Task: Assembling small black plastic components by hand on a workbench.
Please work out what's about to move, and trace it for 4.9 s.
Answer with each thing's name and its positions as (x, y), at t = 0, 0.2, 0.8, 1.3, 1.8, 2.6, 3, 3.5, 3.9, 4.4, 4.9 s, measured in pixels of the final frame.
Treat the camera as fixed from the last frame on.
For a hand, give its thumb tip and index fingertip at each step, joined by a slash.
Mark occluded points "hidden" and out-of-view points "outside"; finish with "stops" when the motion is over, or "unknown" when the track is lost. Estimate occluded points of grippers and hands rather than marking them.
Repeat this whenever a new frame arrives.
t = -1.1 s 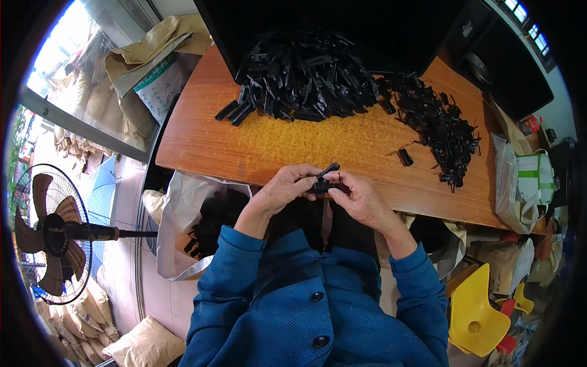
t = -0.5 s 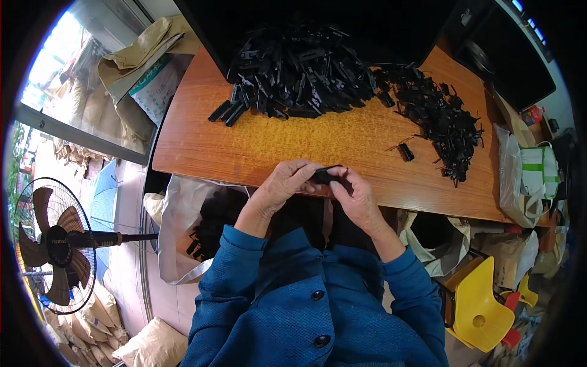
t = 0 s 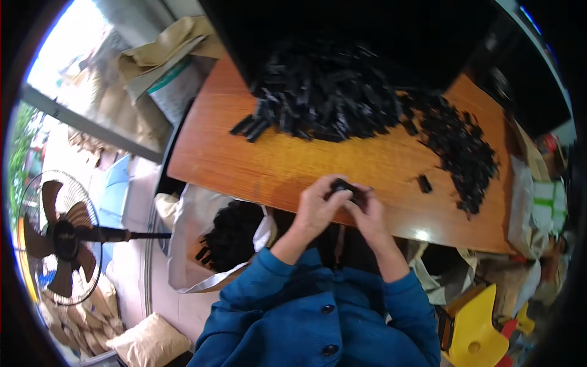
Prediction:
black plastic clip assembly: (343, 188) (341, 186) hidden hidden (321, 207) (337, 224) (346, 232) (329, 226) (310, 233) (274, 246) hidden
long black plastic lever: (258, 131) (258, 131) (257, 128) (282, 147) (334, 171) (363, 195) (361, 200) (335, 187) (307, 198) (271, 213) hidden
long black plastic lever: (251, 128) (251, 128) (261, 152) (269, 173) (355, 172) stops
small black clip with spring: (425, 183) (425, 183) (422, 180) (409, 184) (374, 178) (379, 198) (369, 207) (346, 194) (317, 206) (289, 218) hidden
left hand: (344, 194)/(343, 179) (346, 192)/(345, 179) (256, 136)/(254, 131) (281, 152)/(277, 154) (326, 176)/(336, 172) (359, 196)/(358, 182) (360, 196)/(357, 195) (335, 191)/(334, 180) (315, 199)/(308, 188) (274, 216)/(267, 205) (222, 215)/(219, 209)
right hand: (343, 203)/(350, 185) (347, 205)/(351, 189) (424, 187)/(432, 167) (402, 187)/(407, 173) (367, 181)/(376, 169) (369, 196)/(378, 188) (365, 206)/(372, 202) (353, 212)/(346, 195) (332, 220)/(327, 197) (284, 225)/(290, 211) (380, 193)/(390, 171)

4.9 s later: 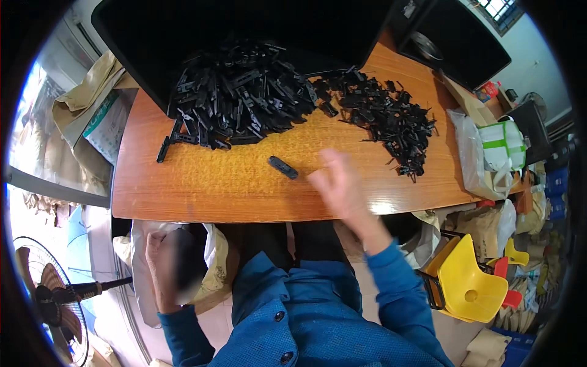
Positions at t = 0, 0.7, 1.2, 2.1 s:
long black plastic lever: (283, 167) (288, 162) (268, 182) (258, 190)
small black clip with spring: hidden (369, 145) (279, 189) (277, 192)
left hand: (173, 238)/(168, 232) (276, 174)/(277, 165) (262, 190)/(264, 180) (264, 190)/(262, 178)
right hand: (314, 181)/(320, 157) (367, 152)/(369, 145) (285, 193)/(280, 180) (274, 194)/(268, 185)

